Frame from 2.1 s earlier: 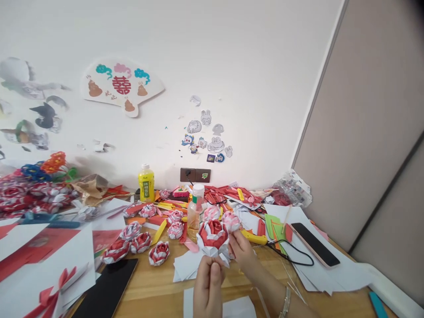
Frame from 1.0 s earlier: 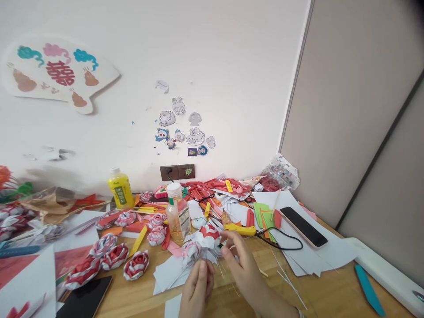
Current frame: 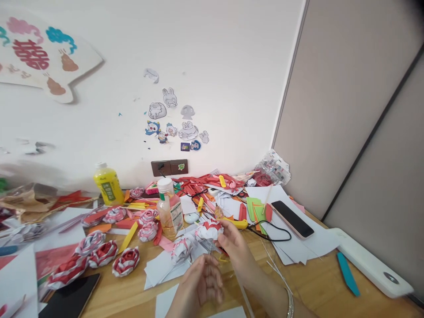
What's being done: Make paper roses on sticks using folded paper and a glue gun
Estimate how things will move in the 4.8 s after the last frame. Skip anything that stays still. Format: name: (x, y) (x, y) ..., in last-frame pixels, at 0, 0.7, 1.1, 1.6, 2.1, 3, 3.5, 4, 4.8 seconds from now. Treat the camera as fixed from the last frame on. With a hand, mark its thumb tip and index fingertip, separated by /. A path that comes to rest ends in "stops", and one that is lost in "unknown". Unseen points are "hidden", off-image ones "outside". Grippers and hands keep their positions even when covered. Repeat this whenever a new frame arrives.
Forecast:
red and white paper rose on a stick: (209, 231) (199, 248) (197, 247) (199, 251) (202, 254) (203, 254) (200, 251) (201, 250) (203, 248)
left hand: (205, 255)/(218, 265) (195, 246)/(204, 239) (193, 245)/(202, 237) (196, 248)/(206, 242) (200, 249)/(211, 252) (199, 249)/(209, 254) (198, 246)/(205, 242) (196, 249)/(202, 240) (199, 251)/(199, 237)
right hand: (218, 233)/(214, 223) (211, 247)/(207, 235) (211, 252)/(204, 234) (216, 250)/(204, 246) (215, 247)/(208, 249) (213, 252)/(210, 252) (214, 251)/(208, 249) (212, 258)/(203, 248) (216, 251)/(208, 245)

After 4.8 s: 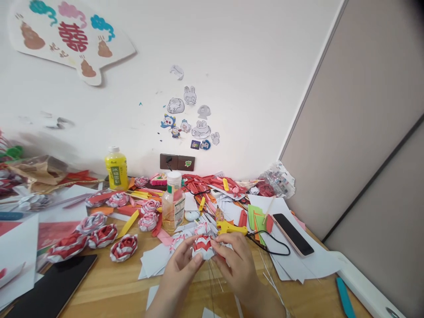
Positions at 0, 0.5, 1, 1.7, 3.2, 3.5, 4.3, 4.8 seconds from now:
left hand: (200, 249)/(199, 235) (200, 251)/(199, 236) (198, 248)/(200, 233) (204, 255)/(200, 235) (206, 260)/(203, 238) (209, 257)/(202, 237) stops
right hand: (217, 252)/(210, 244) (217, 250)/(212, 242) (220, 246)/(214, 241) (219, 251)/(210, 246) (216, 261)/(207, 244) stops

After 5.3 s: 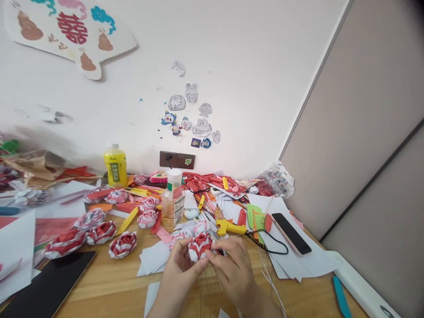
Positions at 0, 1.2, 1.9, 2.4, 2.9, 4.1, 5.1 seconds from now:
red and white paper rose on a stick: (200, 247) (202, 248) (205, 249) (206, 250) (214, 260) (213, 258) (196, 238)
left hand: (209, 253)/(194, 242) (208, 256)/(198, 241) (205, 256)/(201, 231) (207, 262)/(201, 236) (214, 279)/(209, 244) (208, 274)/(207, 241) (201, 248)/(192, 221)
right hand: (215, 255)/(206, 253) (217, 255)/(207, 246) (216, 256)/(213, 244) (221, 254)/(215, 239) (216, 268)/(217, 242) (221, 259)/(213, 256) (211, 253)/(216, 223)

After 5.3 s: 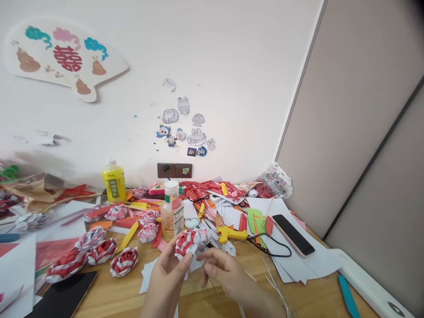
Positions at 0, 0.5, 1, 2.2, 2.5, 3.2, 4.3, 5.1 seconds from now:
red and white paper rose on a stick: (187, 244) (191, 243) (193, 236) (192, 238) (190, 241) (190, 243) (187, 244) (189, 240)
left hand: (191, 248)/(185, 233) (193, 246)/(188, 233) (197, 250)/(201, 244) (203, 258)/(204, 255) (201, 253)/(204, 259) (204, 268)/(201, 264) (202, 255)/(200, 262) (203, 256)/(202, 265)
right hand: (206, 265)/(198, 261) (209, 262)/(203, 271) (206, 260)/(202, 272) (204, 268)/(197, 289) (204, 273)/(198, 294) (207, 275)/(204, 298) (202, 266)/(203, 286) (205, 268)/(198, 286)

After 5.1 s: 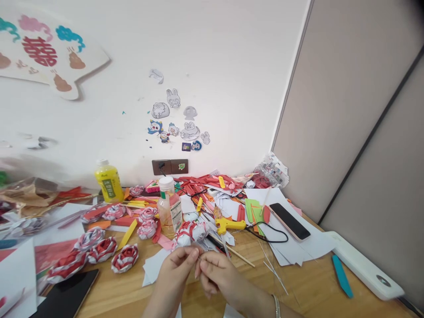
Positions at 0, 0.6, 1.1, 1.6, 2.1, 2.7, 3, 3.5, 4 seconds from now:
red and white paper rose on a stick: (186, 234) (186, 235) (186, 237) (185, 234) (186, 234) (184, 238) (185, 237) (178, 228) (168, 223)
left hand: (201, 248)/(200, 257) (202, 248)/(200, 255) (202, 247)/(201, 246) (200, 247)/(198, 248) (201, 251)/(201, 249) (197, 247)/(199, 250) (196, 247)/(198, 256) (190, 246)/(194, 247) (181, 238)/(181, 249)
right hand: (202, 259)/(198, 276) (201, 255)/(197, 273) (200, 253)/(203, 271) (200, 254)/(198, 268) (202, 256)/(202, 271) (199, 261)/(196, 278) (198, 261)/(194, 279) (197, 262)/(192, 279) (214, 253)/(211, 258)

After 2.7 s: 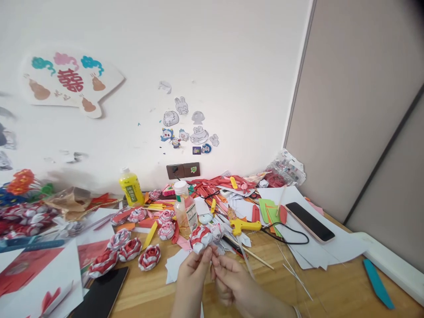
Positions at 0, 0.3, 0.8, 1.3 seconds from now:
red and white paper rose on a stick: (201, 239) (202, 238) (195, 230) (186, 225)
left hand: (214, 249)/(216, 250) (213, 248)/(215, 256) (208, 247)/(211, 247) (198, 240)/(199, 250)
right hand: (217, 262)/(215, 278) (216, 262)/(214, 279) (215, 262)/(211, 278) (231, 254)/(228, 259)

